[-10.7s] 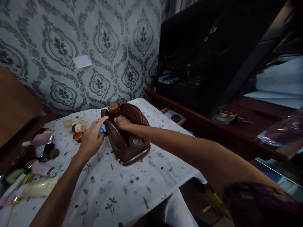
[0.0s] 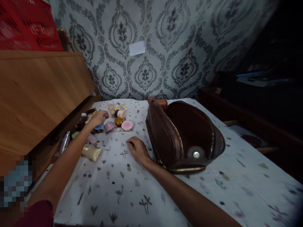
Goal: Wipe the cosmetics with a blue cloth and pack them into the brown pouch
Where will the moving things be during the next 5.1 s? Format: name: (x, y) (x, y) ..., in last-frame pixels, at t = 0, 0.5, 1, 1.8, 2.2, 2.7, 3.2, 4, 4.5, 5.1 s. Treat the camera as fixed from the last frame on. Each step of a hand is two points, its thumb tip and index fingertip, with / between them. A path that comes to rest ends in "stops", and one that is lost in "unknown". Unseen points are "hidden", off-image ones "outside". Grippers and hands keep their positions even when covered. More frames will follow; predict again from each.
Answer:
blue cloth: (99, 127) (105, 144) (115, 145) (112, 141) (117, 142) (119, 145) (117, 144) (120, 145) (119, 144) (118, 143)
rounded pink bottle with dark cap: (109, 126) (117, 138) (126, 143) (125, 144) (126, 145) (128, 146) (127, 145) (127, 145) (128, 144) (129, 143)
left hand: (104, 119)/(109, 118) (109, 134)/(117, 130) (118, 138)/(120, 129) (111, 144)/(116, 132) (120, 148)/(121, 130) (123, 147)/(125, 130) (123, 147)/(122, 138) (130, 149)/(127, 137) (126, 144)/(126, 136) (125, 142)/(120, 139)
right hand: (130, 145)/(125, 144) (131, 143)/(127, 137) (124, 149)/(126, 134) (124, 151)/(126, 139) (123, 146)/(122, 138) (124, 147)/(121, 140) (123, 149)/(125, 134) (125, 150)/(125, 138) (125, 150)/(126, 138) (124, 149)/(128, 136)

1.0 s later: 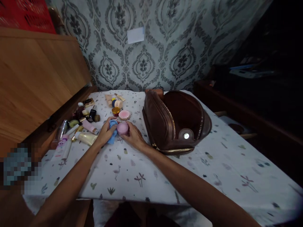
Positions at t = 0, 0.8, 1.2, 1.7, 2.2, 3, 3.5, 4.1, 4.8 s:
blue cloth: (113, 131) (110, 127) (114, 128) (117, 130) (115, 130) (118, 131) (117, 130) (116, 129) (119, 129)
left hand: (116, 125)/(118, 117) (109, 130)/(113, 119) (117, 133)/(118, 117) (120, 131)/(122, 116) (120, 132)/(119, 125) (127, 133)/(125, 123) (124, 129)/(123, 123) (122, 127)/(118, 125) (120, 126)/(123, 125)
right hand: (121, 135)/(123, 121) (121, 137)/(123, 126) (120, 132)/(120, 124) (121, 133)/(119, 127) (120, 134)/(122, 121) (123, 135)/(122, 125) (122, 135)/(123, 124) (121, 134)/(125, 123) (122, 138)/(122, 126)

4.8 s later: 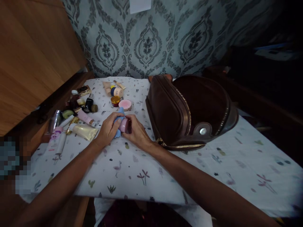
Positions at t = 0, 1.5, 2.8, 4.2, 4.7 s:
blue cloth: (119, 122) (116, 121) (117, 130) (123, 119) (119, 123)
left hand: (120, 118)/(124, 117) (117, 117)/(119, 113) (120, 118)/(122, 116) (127, 125)/(129, 117) (125, 121)/(123, 116)
right hand: (123, 132)/(123, 118) (117, 130)/(123, 124) (117, 126)/(124, 121) (122, 129)/(124, 120) (122, 126)/(127, 118)

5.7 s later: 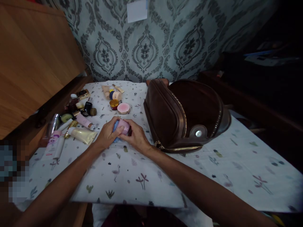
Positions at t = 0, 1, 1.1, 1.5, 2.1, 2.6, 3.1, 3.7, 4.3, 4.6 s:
blue cloth: (116, 127) (117, 124) (115, 126) (112, 136) (115, 133) (115, 134) (122, 131) (131, 118) (133, 129) (131, 121)
rounded pink bottle with dark cap: (125, 127) (125, 125) (123, 124) (123, 123) (123, 126) (122, 125) (127, 128) (136, 130) hidden hidden
left hand: (123, 125)/(122, 122) (127, 130)/(121, 116) (126, 129)/(121, 115) (123, 129)/(125, 124) (127, 132)/(122, 125) (118, 122)/(123, 118) (129, 127)/(126, 120) (138, 121)/(136, 119) (134, 119)/(134, 120) (137, 122)/(135, 120)

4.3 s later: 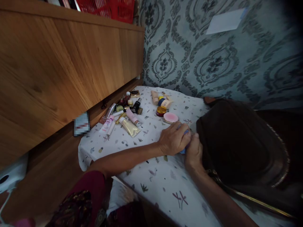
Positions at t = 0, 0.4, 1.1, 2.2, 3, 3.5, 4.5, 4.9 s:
blue cloth: (185, 143) (184, 134) (178, 137) (211, 125) (263, 165) (263, 170) (260, 169) (251, 165)
rounded pink bottle with dark cap: hidden hidden (182, 146) (242, 138) outside (258, 140) (295, 153) (295, 153)
left hand: (190, 133)/(189, 134) (193, 137)/(189, 135) (188, 135)/(185, 133) (212, 134)/(218, 118) (302, 172)/(295, 151) (294, 170)/(291, 152) (286, 170)/(292, 152) (274, 167)/(288, 147)
right hand: (193, 133)/(182, 139) (188, 132)/(183, 141) (188, 129)/(177, 139) (224, 127)/(210, 137) outside (237, 138)/(239, 138) outside outside

